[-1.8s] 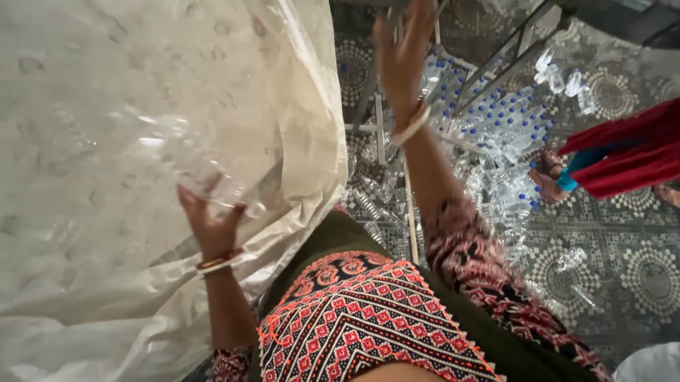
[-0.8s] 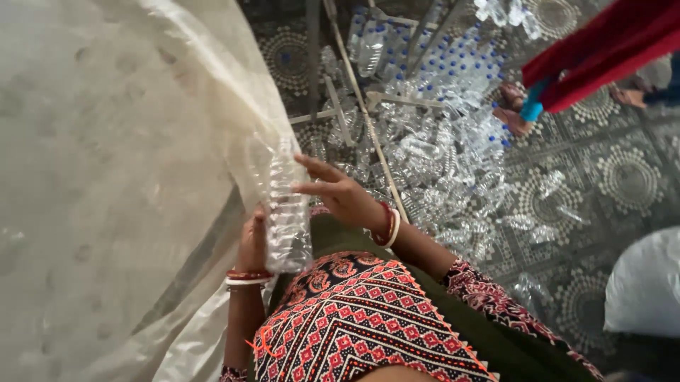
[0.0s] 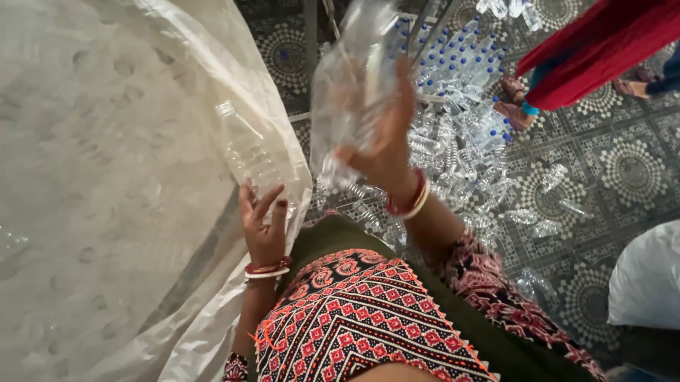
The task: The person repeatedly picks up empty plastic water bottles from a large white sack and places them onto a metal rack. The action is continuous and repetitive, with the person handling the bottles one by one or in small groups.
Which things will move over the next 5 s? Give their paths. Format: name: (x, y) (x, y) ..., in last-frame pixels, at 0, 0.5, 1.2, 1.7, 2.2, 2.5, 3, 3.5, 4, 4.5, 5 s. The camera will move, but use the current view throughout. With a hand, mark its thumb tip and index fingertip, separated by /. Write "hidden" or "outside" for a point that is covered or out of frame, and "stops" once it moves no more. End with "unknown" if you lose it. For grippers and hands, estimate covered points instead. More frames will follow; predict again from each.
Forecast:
clear plastic bottle: (356, 90) outside (304, 5) (304, 5) hidden hidden hidden hidden hidden hidden hidden
clear plastic bottle: (251, 152) (253, 165) (251, 155) (377, 15) hidden hidden hidden hidden hidden hidden hidden
clear plastic bottle: hidden hidden hidden hidden hidden hidden hidden hidden (189, 192) (229, 112) (313, 139)
clear plastic bottle: hidden hidden hidden hidden (131, 259) (131, 259) (131, 259) (131, 259) (106, 275) (116, 258) (223, 181)
clear plastic bottle: hidden hidden hidden hidden hidden hidden hidden hidden hidden (144, 211) (247, 176)
left hand: (284, 201)/(281, 187) (284, 211)/(279, 197) (287, 217)/(277, 192) (227, 238)/(215, 222) (116, 292)/(55, 316) (104, 284)/(63, 333) (114, 273)/(129, 280) (139, 267)/(150, 264) (152, 261)/(146, 246) (222, 234)/(171, 219) (293, 220)/(252, 183)
right hand: (332, 151)/(391, 71) outside (282, 204)/(278, 146) (331, 66)/(408, 16) unknown

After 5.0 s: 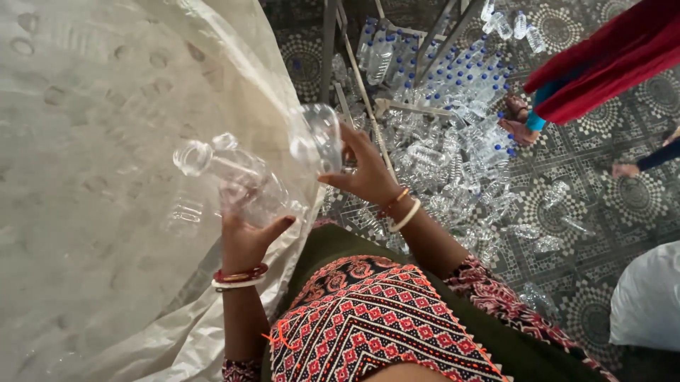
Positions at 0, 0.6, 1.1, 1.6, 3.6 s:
clear plastic bottle: (317, 140) (338, 186) (357, 34) hidden hidden
clear plastic bottle: (228, 178) (312, 217) (281, 217) (254, 224) (311, 10)
clear plastic bottle: (250, 175) (271, 193) (245, 189) (236, 192) (244, 201)
left hand: (294, 220)/(255, 183) (315, 236)/(287, 194) (303, 237)/(269, 195) (292, 237)/(251, 199) (281, 223)/(265, 200)
right hand: (321, 183)/(333, 122) (344, 190)/(329, 133) (341, 47)/outside unknown

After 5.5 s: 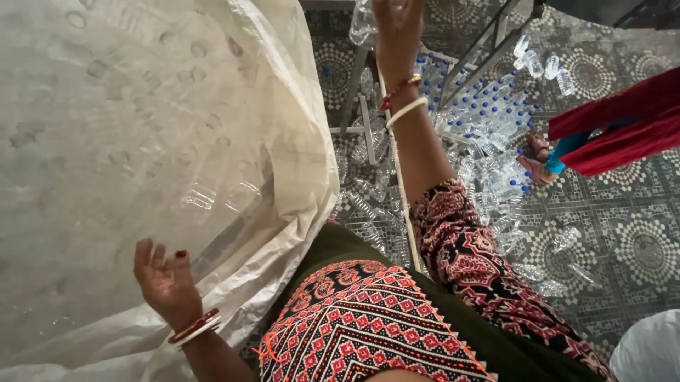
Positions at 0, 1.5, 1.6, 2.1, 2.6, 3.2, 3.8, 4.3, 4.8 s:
large white sack: (154, 186) (154, 186) (154, 186) (154, 186) (154, 186) (154, 186) (154, 186) (154, 186) (157, 202)
clear plastic bottle: hidden (208, 201) (208, 201) (235, 201) (271, 230) (272, 235) (282, 229) (256, 193) hidden
clear plastic bottle: hidden hidden hidden (135, 206) (170, 196) (186, 193) (168, 179) (119, 208) (123, 221)
left hand: (184, 254)/(145, 243) (98, 225)/(92, 236) (100, 228)/(95, 235) (150, 236)/(122, 234) (234, 226)/(191, 194) (229, 218)/(203, 200) (236, 206)/(204, 182) (188, 211)/(140, 203) (195, 224)/(160, 219)

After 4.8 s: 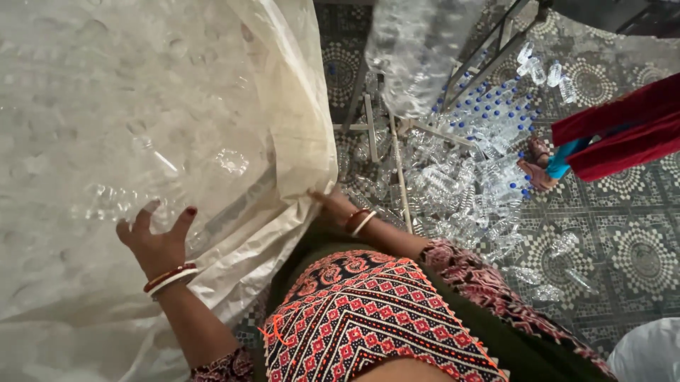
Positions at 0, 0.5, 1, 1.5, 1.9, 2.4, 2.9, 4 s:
large white sack: (159, 186) (203, 178) (198, 175) (189, 174) (200, 173) (184, 192) (155, 206) (155, 190)
clear plastic bottle: (122, 204) (181, 143) (124, 225) hidden hidden hidden hidden hidden
clear plastic bottle: (165, 175) (263, 151) (212, 194) (190, 184) (190, 184) (190, 184) (190, 184) hidden
left hand: (195, 211)/(159, 204) (271, 187)/(226, 163) (242, 228)/(188, 222) (244, 276)/(165, 214) (253, 304)/(186, 223) (199, 229)/(143, 199) (225, 224)/(193, 208) (227, 206)/(215, 187)
right hand: (311, 188)/(322, 177) (409, 160)/(408, 145) (430, 142)/(427, 106) (446, 159)/(444, 119) (448, 173)/(446, 137) (400, 174)/(402, 153) (376, 145)/(381, 115) (282, 239)/(267, 195)

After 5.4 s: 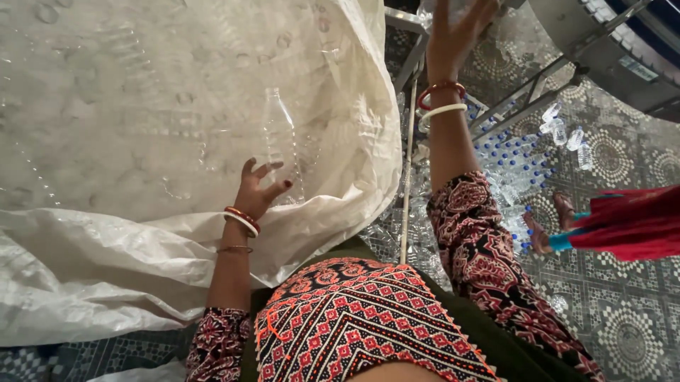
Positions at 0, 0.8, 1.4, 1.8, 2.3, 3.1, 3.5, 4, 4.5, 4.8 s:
clear plastic bottle: (282, 143) (397, 95) (447, 33) hidden hidden hidden hidden hidden hidden hidden
clear plastic bottle: hidden (262, 141) (262, 141) (262, 141) (262, 141) (487, 77) (447, 44) hidden hidden hidden
left hand: (288, 185)/(279, 165) (294, 193)/(276, 168) (288, 189)/(277, 168) (285, 188)/(278, 168) (282, 187)/(279, 168) (271, 183)/(260, 162) stops
right hand: outside (361, 133)/(400, 96) (442, 27)/(497, 11) (346, 94)/(375, 68) (312, 180)/(292, 158) (447, 92)/(526, 73) (442, 40)/(497, 21) (375, 58)/(408, 35) (295, 132)/(307, 109) (292, 153)/(298, 114)

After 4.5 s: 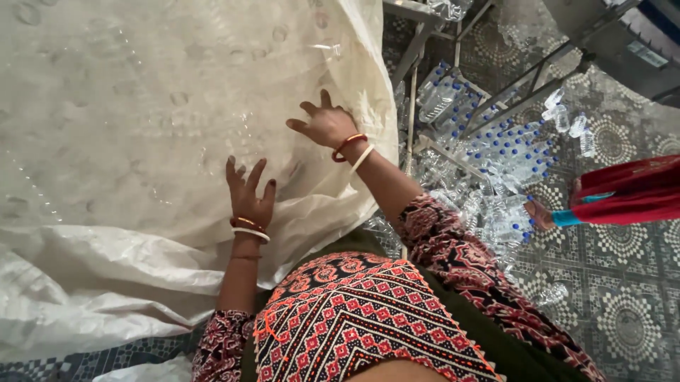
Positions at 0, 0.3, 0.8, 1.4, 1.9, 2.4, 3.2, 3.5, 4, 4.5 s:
clear plastic bottle: hidden hidden (298, 98) (471, 38) (446, 4) (438, 8) hidden hidden hidden hidden
clear plastic bottle: hidden hidden hidden (250, 135) (258, 149) (273, 158) (282, 163) (276, 177) (309, 166) (337, 160)
clear plastic bottle: hidden hidden hidden hidden hidden hidden hidden hidden (259, 132) (309, 179)
left hand: (274, 182)/(264, 160) (272, 180)/(263, 158) (272, 179)/(263, 157) (276, 182)/(236, 155) (278, 186)/(242, 163) (277, 188)/(248, 167) (289, 204)/(277, 176) (265, 201)/(258, 178) (271, 178)/(262, 174) (337, 213)/(328, 185)
right hand: (291, 126)/(303, 101) (290, 148)/(294, 107) (296, 141)/(322, 85) (437, 60)/(511, 41) (422, 1)/outside (311, 175)/(304, 158) (306, 186)/(293, 158) (297, 202)/(293, 157) (322, 185)/(323, 159) (377, 204)/(365, 149)

